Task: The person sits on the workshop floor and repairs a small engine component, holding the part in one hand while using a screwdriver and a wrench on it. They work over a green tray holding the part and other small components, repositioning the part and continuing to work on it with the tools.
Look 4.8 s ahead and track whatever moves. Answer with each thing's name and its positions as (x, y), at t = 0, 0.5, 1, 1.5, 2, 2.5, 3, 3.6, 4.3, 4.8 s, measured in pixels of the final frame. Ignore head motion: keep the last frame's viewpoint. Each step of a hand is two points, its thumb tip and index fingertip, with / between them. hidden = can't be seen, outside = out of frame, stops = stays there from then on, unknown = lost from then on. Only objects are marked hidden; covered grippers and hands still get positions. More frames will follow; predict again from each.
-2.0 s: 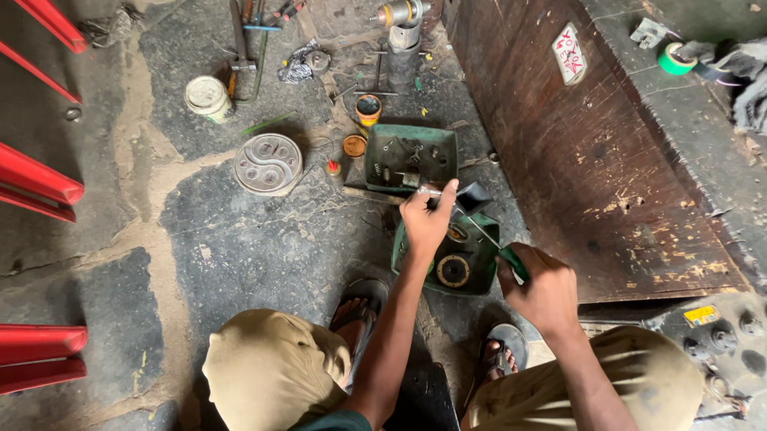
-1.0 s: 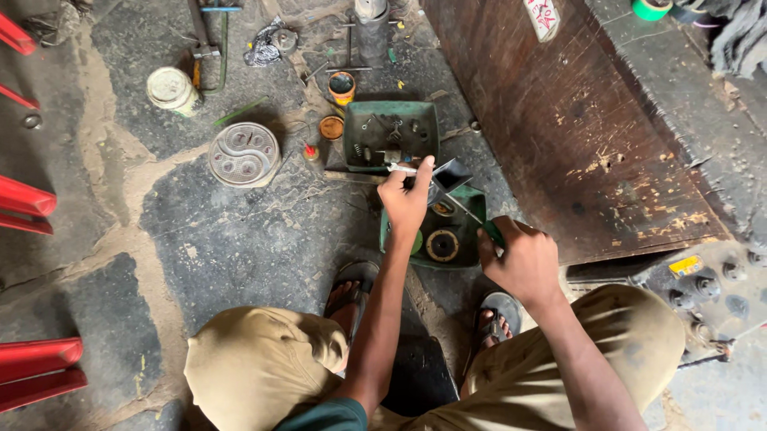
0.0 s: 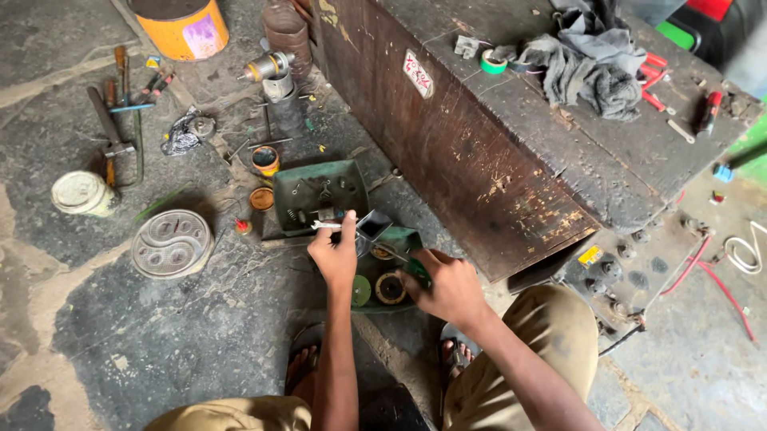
small silver open-ended wrench: (328, 225) (327, 222) (326, 224) (328, 223) (328, 223) (325, 226) (321, 234) (323, 230) (313, 230) (315, 230)

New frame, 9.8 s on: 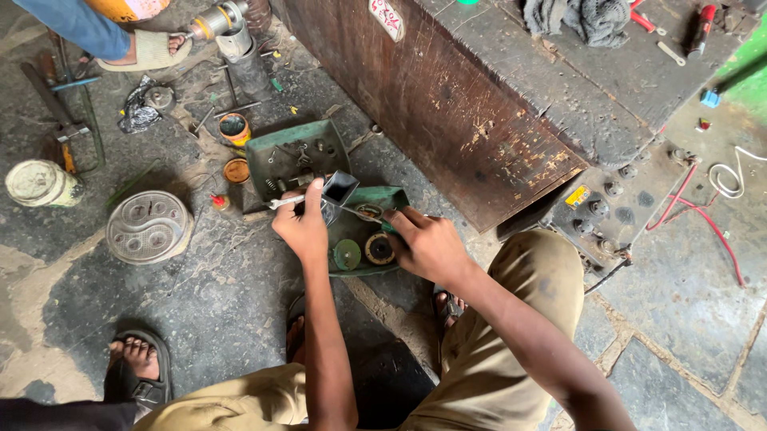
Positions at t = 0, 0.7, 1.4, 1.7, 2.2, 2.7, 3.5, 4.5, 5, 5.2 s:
black snail-shaped vehicle horn: (336, 193) (337, 192) (339, 191) (336, 193) (337, 192) (340, 192) (338, 191) (326, 194) (320, 195) (323, 200)
left hand: (317, 183)/(312, 190) (319, 183)/(312, 189) (322, 180)/(315, 188) (320, 182)/(314, 186) (321, 181)/(315, 184) (323, 181)/(316, 184) (320, 179)/(313, 183) (309, 185)/(306, 193) (304, 183)/(295, 202) (306, 185)/(297, 205)
right hand: (391, 241)/(389, 214) (389, 239)/(401, 224) (391, 235)/(395, 218) (387, 242)/(389, 217) (399, 236)/(392, 223) (401, 233)/(394, 230) (393, 235)/(396, 215) (386, 235)/(381, 217) (391, 225)/(389, 220) (393, 232)/(392, 213)

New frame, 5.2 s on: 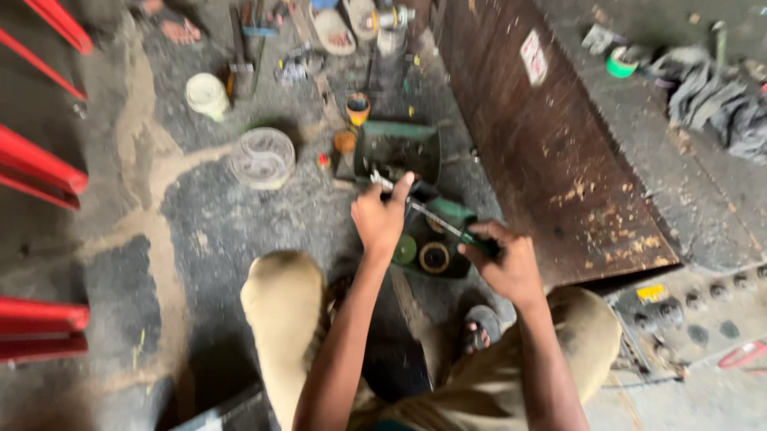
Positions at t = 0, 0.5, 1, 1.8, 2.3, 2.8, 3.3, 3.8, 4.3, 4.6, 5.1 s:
black snail-shaped vehicle horn: (417, 194) (427, 205) (452, 195) hidden hidden (354, 335) (371, 276) (370, 265) (402, 281) (420, 254) (466, 236)
small silver open-ended wrench: (383, 182) (403, 182) (410, 189) (391, 233) (382, 255) (320, 267) (282, 245) (112, 291) (117, 261) (124, 268) (386, 249)
green-handled screwdriver: (459, 233) (474, 238) (482, 243) (466, 263) (458, 272) (371, 320) (386, 254) (394, 247) (426, 259) (451, 244) (511, 239)
left hand: (410, 175)/(393, 190) (432, 174)/(417, 185) (441, 180)/(434, 186) unknown
right hand: (466, 247)/(471, 231) (485, 249)/(483, 246) (487, 252)/(491, 249) (481, 229)/(483, 224) (438, 264)/(441, 264) (359, 342)/(369, 312) (365, 277)/(378, 278) (371, 268)/(378, 266) (402, 284)/(414, 288) (420, 260)/(430, 263) (473, 244)/(488, 237)

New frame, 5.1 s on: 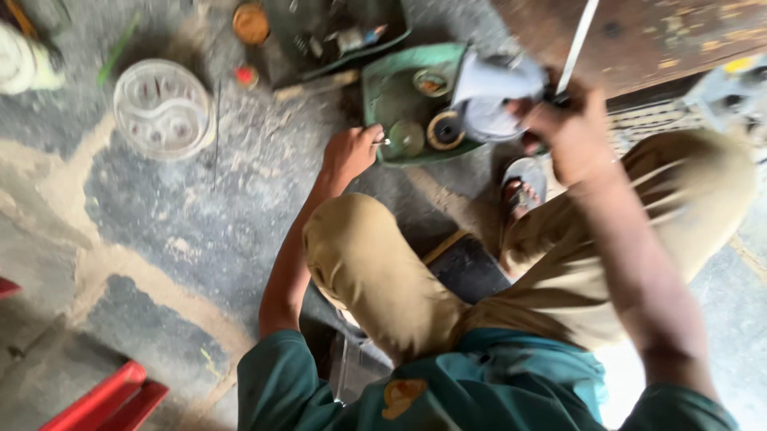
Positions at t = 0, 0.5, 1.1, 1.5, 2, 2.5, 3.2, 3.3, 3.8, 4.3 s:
black snail-shaped vehicle horn: (497, 96) (513, 115) (451, 115) (369, 201) (302, 247) (365, 214) (363, 173) (363, 170) (360, 153) (364, 125)
small silver open-ended wrench: (381, 141) (298, 64) (398, 154) (367, 185) (338, 215) (335, 212) (332, 207) (331, 205) (332, 188) (335, 154)
green-handled screwdriver: (567, 74) (595, 103) (534, 122) (568, 168) (599, 210) (472, 237) hidden hidden hidden (403, 87)
left hand: (380, 137)/(382, 125) (349, 56)/(360, 31) (430, 135)/(403, 97) (325, 197)/(361, 196) (301, 268)/(299, 212) (336, 214)/(341, 200) (344, 179)/(345, 169) (345, 178)/(344, 166) (345, 154)/(340, 157) (346, 127)/(343, 121)
right hand: (515, 107)/(525, 81) (533, 142)/(538, 95) (521, 113)/(499, 122) (596, 154)/(582, 173) (593, 185)/(580, 188) (480, 237)/(470, 234) (383, 250)/(385, 241) (385, 251)/(388, 241) (383, 246)/(385, 230) (400, 99)/(406, 95)

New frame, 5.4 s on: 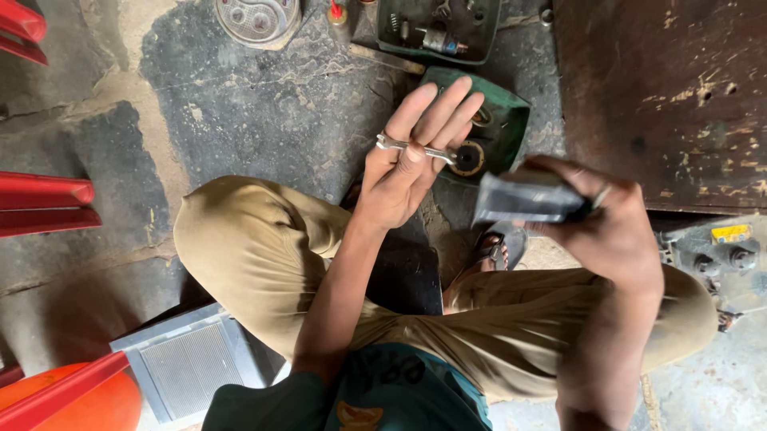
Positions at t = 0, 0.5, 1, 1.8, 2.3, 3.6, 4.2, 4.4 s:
black snail-shaped vehicle horn: (533, 199) (502, 203) (505, 196) (502, 191) (492, 184) (449, 155) (441, 169) (440, 169)
small silver open-ended wrench: (416, 148) (425, 143) (460, 163) (485, 165) (453, 142) (471, 81) (469, 97) (468, 97)
green-handled screwdriver: hidden hidden hidden hidden hidden (531, 175) (509, 204) (507, 204)
left hand: (415, 147)/(427, 89) (433, 139)/(437, 99) (477, 170)/(485, 151) (487, 171)/(492, 157) (466, 154)/(473, 155) (477, 172)/(449, 104) (468, 175)/(453, 114) (466, 171)/(452, 114)
right hand: (525, 218)/(529, 163) (517, 217)/(504, 162) (528, 208)/(508, 152) (509, 204)/(504, 160) (491, 200)/(498, 154) (510, 204)/(508, 169) (515, 228)/(514, 196) (513, 226)/(508, 198)

